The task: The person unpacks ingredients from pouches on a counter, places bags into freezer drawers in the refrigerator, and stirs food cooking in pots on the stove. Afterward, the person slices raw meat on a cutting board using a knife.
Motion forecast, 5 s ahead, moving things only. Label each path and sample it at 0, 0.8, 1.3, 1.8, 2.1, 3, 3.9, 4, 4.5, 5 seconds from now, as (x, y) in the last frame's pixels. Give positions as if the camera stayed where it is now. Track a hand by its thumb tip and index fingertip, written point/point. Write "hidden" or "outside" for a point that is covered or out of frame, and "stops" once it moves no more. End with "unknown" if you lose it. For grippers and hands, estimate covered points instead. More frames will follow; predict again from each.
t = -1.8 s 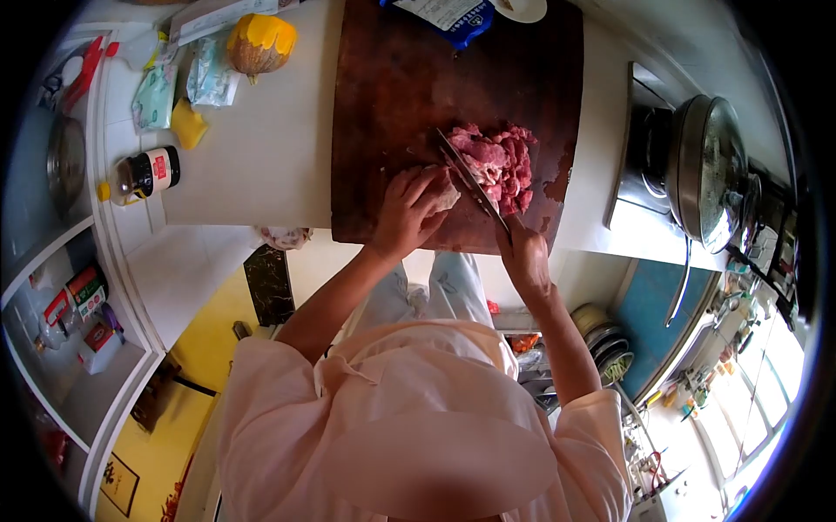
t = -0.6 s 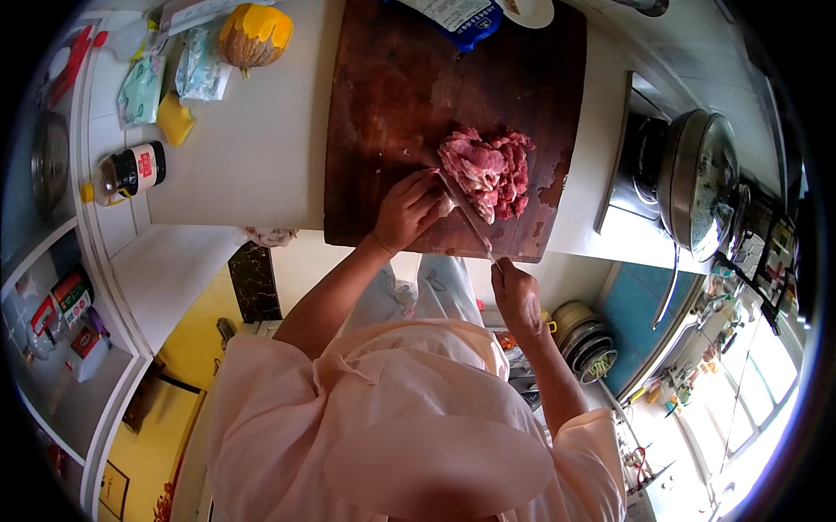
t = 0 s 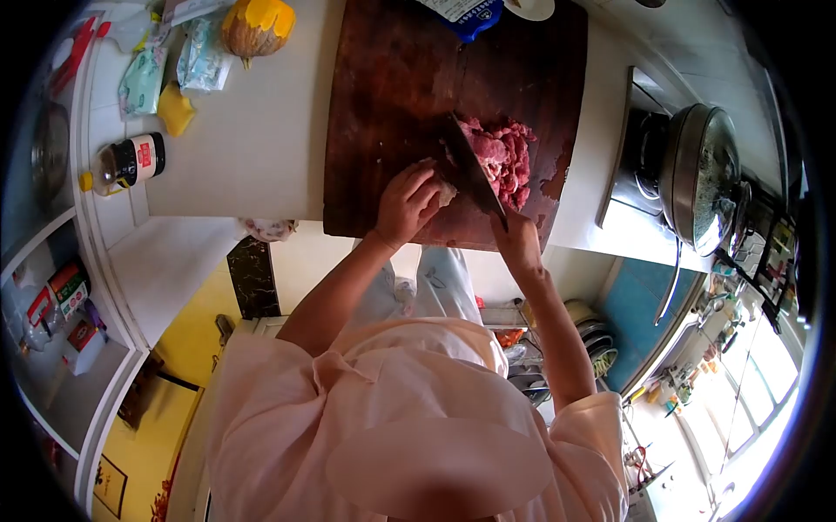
steel cleaver: (473, 167) (443, 166) (444, 177) (465, 134) (457, 196) (454, 179) (487, 193) (471, 191) (394, 147) (457, 187)
chunk of raw meat: (439, 191) (434, 193) (430, 192) (433, 184) (429, 188) (423, 213) (435, 192) (432, 188) (426, 193) (426, 184)
left hand: (437, 193)/(438, 181) (437, 196)/(436, 181) (438, 194)/(437, 178) (430, 200)/(430, 184) (428, 200)/(429, 179) (486, 250)/(501, 230) (435, 201)/(437, 180) (435, 200)/(436, 178) (428, 193)/(430, 173) (431, 205)/(437, 187)
right hand: (491, 216)/(495, 211) (472, 213)/(474, 209) (465, 224)/(468, 217) (490, 192)/(488, 186) (483, 238)/(487, 237) (512, 225)/(521, 204) (519, 236)/(521, 232) (508, 234)/(510, 229) (445, 184)/(450, 178) (503, 236)/(505, 233)

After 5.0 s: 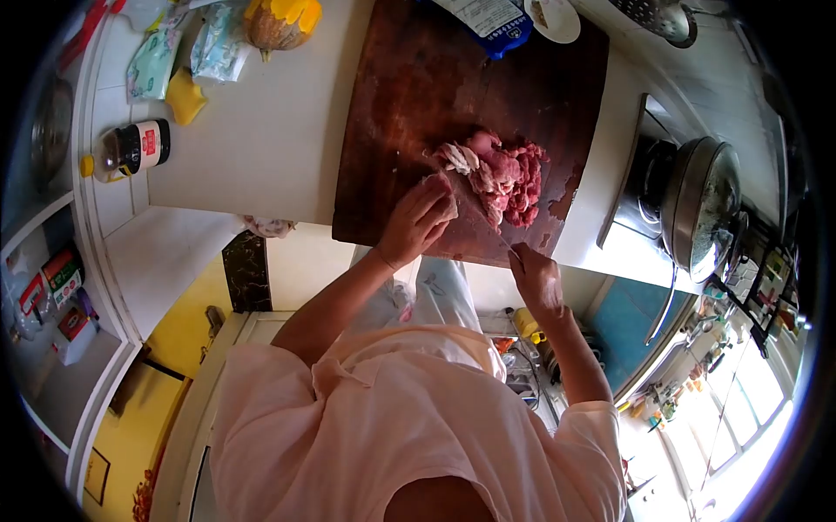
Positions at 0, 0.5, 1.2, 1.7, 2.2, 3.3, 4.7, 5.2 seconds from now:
steel cleaver: (470, 204) (390, 157) (438, 189) (467, 193) (431, 170) (451, 193) (431, 154) (468, 220)
chunk of raw meat: (441, 198) (433, 208) (440, 207) (439, 205) (443, 205) (438, 205) (424, 199) (428, 201)
left hand: (445, 220)/(452, 203) (435, 218)/(443, 197) (434, 219)/(443, 196) (436, 223)/(442, 206) (441, 227)/(453, 215) (439, 230)/(451, 217) (436, 229)/(443, 215) (432, 227)/(439, 215)
right hand: (512, 255)/(514, 251) (456, 197)/(452, 188) (480, 221)/(483, 214) (501, 232)/(504, 228) (466, 219)/(471, 210) (467, 245)/(473, 243) (447, 213)/(453, 207) (478, 275)/(482, 278)

